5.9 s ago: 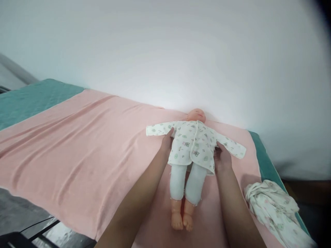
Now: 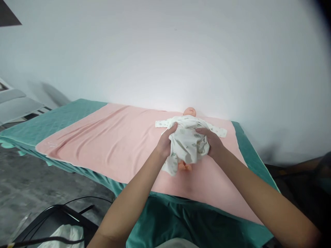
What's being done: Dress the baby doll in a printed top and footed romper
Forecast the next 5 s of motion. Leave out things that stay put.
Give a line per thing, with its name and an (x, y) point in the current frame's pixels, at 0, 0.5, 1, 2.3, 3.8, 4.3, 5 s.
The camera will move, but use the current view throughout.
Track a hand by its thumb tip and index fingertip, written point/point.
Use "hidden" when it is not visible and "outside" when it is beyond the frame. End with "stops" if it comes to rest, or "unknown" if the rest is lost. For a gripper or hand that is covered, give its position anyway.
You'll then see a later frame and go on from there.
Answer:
printed baby romper pants: (186, 147) (188, 150) (190, 171) (183, 143) (184, 141) (186, 142) (191, 152)
left hand: (178, 123)/(189, 124) (190, 136)/(193, 136) (187, 166)/(188, 164) (184, 134)/(186, 133) (180, 132)/(183, 132) (185, 138)/(187, 134) (182, 156)/(184, 149)
right hand: (195, 130)/(190, 126) (194, 134)/(191, 131) (191, 169)/(188, 167) (188, 140)/(186, 137) (182, 140)/(181, 135) (186, 134)/(187, 133) (187, 149)/(187, 148)

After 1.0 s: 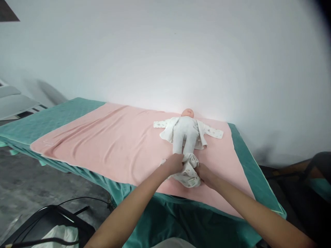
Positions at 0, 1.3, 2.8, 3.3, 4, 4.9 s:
printed baby romper pants: (187, 171) (180, 149) (182, 147) (184, 148) (186, 155) (184, 161)
left hand: (184, 166)/(185, 164) (182, 134)/(183, 133) (177, 133)/(181, 133) (183, 138)/(185, 135) (179, 156)/(181, 149) (173, 165)/(174, 163)
right hand: (188, 169)/(186, 167) (186, 141)/(184, 138) (180, 140)/(179, 136) (184, 134)/(184, 134) (184, 149)/(184, 148) (182, 153)/(185, 153)

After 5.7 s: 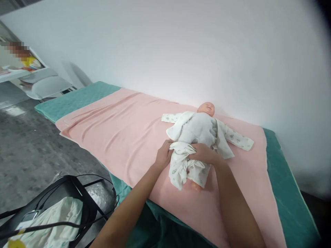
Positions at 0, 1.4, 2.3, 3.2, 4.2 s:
printed baby romper pants: (186, 165) (188, 158) (194, 152) (195, 156) (191, 152)
left hand: (173, 147)/(176, 146) (179, 131)/(185, 136) (187, 123)/(184, 128) (186, 133)/(187, 132) (190, 130)/(193, 126)
right hand: (189, 156)/(189, 156) (193, 143)/(192, 144) (225, 130)/(223, 132) (212, 139)/(210, 134) (203, 133)/(204, 129)

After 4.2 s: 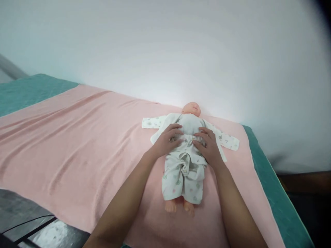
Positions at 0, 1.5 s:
left hand: (181, 140)/(183, 135) (172, 130)/(173, 132)
right hand: (196, 142)/(196, 137) (204, 138)/(202, 140)

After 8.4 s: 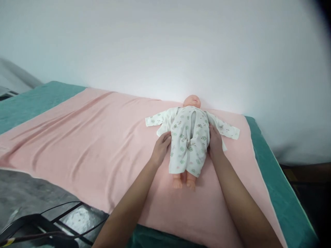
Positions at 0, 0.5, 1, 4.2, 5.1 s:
left hand: (172, 137)/(173, 132) (176, 177)/(179, 167) (172, 176)/(176, 175) (192, 175)/(194, 175) (186, 180)/(188, 180)
right hand: (211, 126)/(209, 123) (186, 174)/(181, 166) (190, 175)/(184, 173) unknown

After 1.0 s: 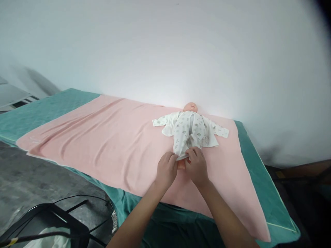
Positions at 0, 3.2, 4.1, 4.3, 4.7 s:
printed baby romper pants: (188, 134) (190, 136) (188, 139) stops
left hand: (176, 159)/(179, 158) (191, 160)/(192, 160) (186, 164)/(188, 164) (185, 166)/(186, 165) (183, 168)/(187, 168)

